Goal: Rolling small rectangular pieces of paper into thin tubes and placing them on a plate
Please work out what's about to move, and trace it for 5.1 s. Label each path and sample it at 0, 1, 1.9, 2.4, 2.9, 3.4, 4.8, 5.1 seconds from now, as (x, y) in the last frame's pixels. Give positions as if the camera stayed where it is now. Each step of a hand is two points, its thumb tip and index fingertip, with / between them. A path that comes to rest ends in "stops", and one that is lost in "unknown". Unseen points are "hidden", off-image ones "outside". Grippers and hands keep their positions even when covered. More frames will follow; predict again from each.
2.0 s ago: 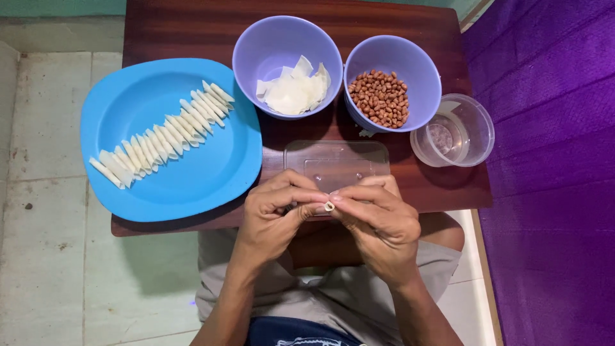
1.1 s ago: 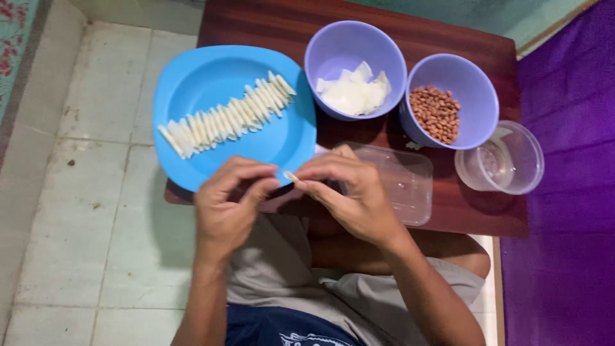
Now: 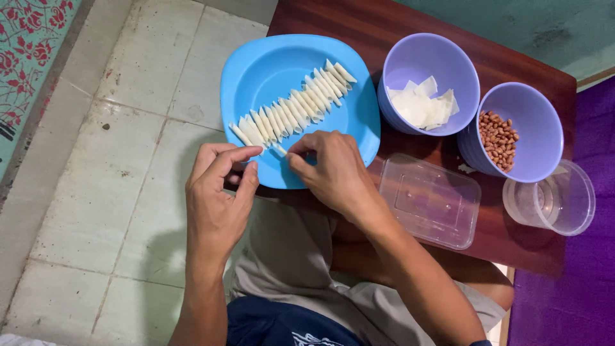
left hand: (249, 165)/(259, 149) (264, 139)/(270, 133) (317, 146)/(326, 137) (436, 167)/(451, 158) (382, 113)/(384, 102) (408, 94)/(407, 99) (450, 187)/(442, 196) (456, 192)/(443, 200)
right hand: (290, 157)/(292, 160) (291, 135)/(296, 146) (351, 157)/(350, 158) (475, 165)/(476, 157) (484, 163)/(494, 142) (479, 170)/(483, 152) (458, 192)/(468, 176) (466, 193)/(469, 177)

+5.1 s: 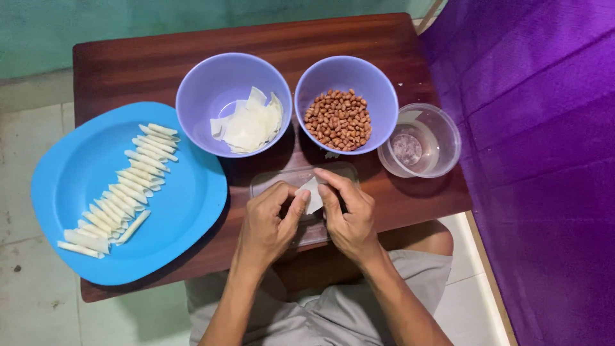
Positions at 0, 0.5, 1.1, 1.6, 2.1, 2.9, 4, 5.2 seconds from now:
left hand: (308, 193)/(304, 204) (308, 197)/(302, 211) (306, 196)/(301, 209) (299, 187)/(298, 204) (281, 183)/(290, 203) (300, 185)/(306, 177) (338, 156)/(330, 120) (308, 206)/(311, 199)
right hand: (322, 187)/(317, 171) (321, 191)/(312, 171) (321, 194)/(318, 173) (326, 184)/(324, 165) (327, 189)/(324, 172) (355, 195)/(351, 194) (360, 121)/(353, 121) (333, 202)/(328, 193)

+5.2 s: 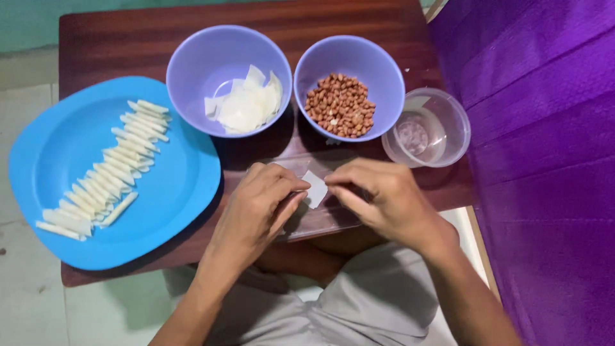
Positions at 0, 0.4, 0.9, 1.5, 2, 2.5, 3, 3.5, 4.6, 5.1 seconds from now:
left hand: (304, 195)/(307, 188) (305, 212)/(306, 206) (305, 211)/(305, 206) (308, 207)/(307, 205) (310, 204)/(309, 204) (309, 202)/(310, 202) (309, 201)/(310, 202) (304, 202)/(307, 194) (304, 203)/(305, 201) (303, 205)/(298, 176)
right hand: (331, 192)/(326, 182) (317, 207)/(310, 207) (316, 206)/(312, 204) (318, 202)/(313, 202) (318, 205)/(312, 198) (316, 202)/(312, 200) (320, 206)/(312, 203) (316, 202)/(311, 198) (314, 203)/(312, 202) (317, 200)/(313, 194)

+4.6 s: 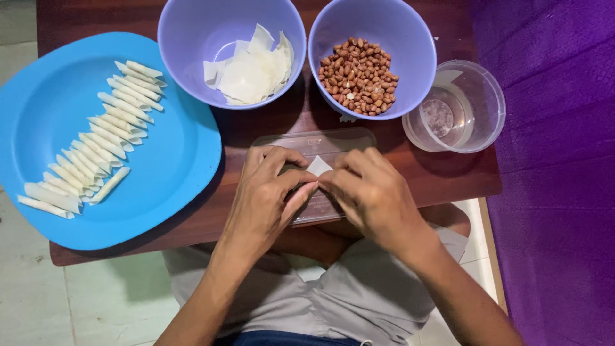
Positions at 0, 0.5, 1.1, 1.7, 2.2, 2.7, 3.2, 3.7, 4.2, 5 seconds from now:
small white paper piece: (318, 167) (317, 173) (336, 207) (337, 216) (343, 214) (341, 242) (341, 249) (343, 258) (355, 247) (314, 160)
left hand: (315, 185)/(316, 182) (315, 188)/(310, 155) (341, 213)/(338, 207) (347, 225)/(338, 207) (342, 221)/(336, 208) (335, 237)/(339, 232) (336, 257)/(351, 229) (340, 261)/(353, 254) (338, 255)/(356, 248) (314, 176)/(316, 172)
right hand: (326, 185)/(324, 184) (331, 182)/(326, 176) (350, 209)/(342, 205) (355, 231)/(331, 213) (353, 220)/(338, 207) (348, 244)/(355, 233) (350, 248)/(358, 241) (352, 250)/(359, 245) (356, 249)/(367, 240) (326, 169)/(320, 174)

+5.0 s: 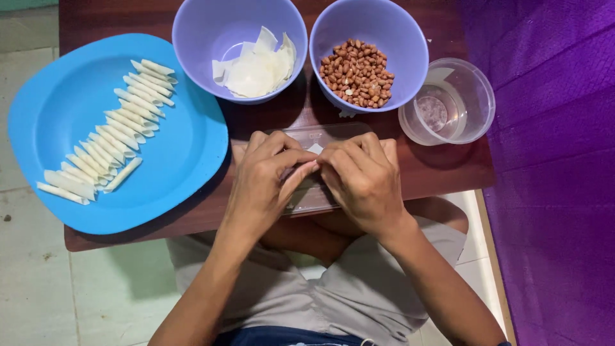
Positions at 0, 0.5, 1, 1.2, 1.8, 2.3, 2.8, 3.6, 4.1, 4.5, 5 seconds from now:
left hand: (316, 166)/(317, 162) (317, 177)/(317, 173) (311, 176)/(311, 175) (312, 176)/(314, 174) (313, 176)/(313, 175) (313, 178)/(311, 177) (311, 181)/(312, 173) (311, 175)/(313, 175) (311, 175)/(310, 173) stops
right hand: (326, 159)/(321, 163) (329, 178)/(321, 162) (325, 184)/(322, 161) (326, 178)/(322, 158) (326, 176)/(324, 152) (325, 183)/(319, 172) (322, 179)/(320, 173) (320, 171)/(318, 168) stops

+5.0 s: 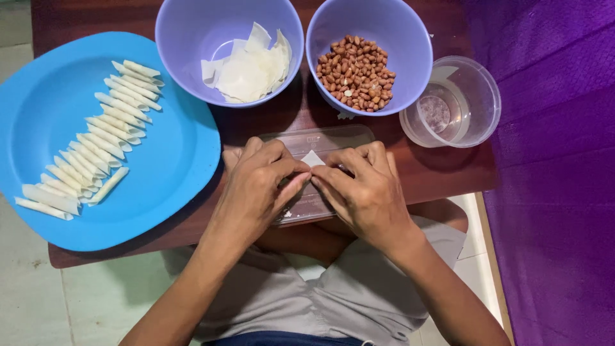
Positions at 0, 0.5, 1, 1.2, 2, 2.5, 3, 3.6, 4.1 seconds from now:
small white paper piece: (312, 160) (312, 158) (311, 158) (310, 159) (346, 207) (345, 205) (344, 208) (352, 189) (397, 156)
left hand: (308, 177)/(309, 176) (307, 175)/(307, 174) (307, 174)/(308, 172) (305, 178)/(307, 169) (342, 217)/(344, 211) (346, 215)/(340, 204) (339, 215)/(351, 198) (355, 196)/(355, 197) (404, 155)/(398, 165)
right hand: (319, 178)/(315, 175) (321, 173)/(314, 171) (315, 172)/(312, 171) (314, 169)/(314, 167) (351, 207)/(344, 206) (346, 212)/(334, 209) (344, 207)/(339, 221) (361, 196)/(361, 188) (482, 122)/(447, 129)

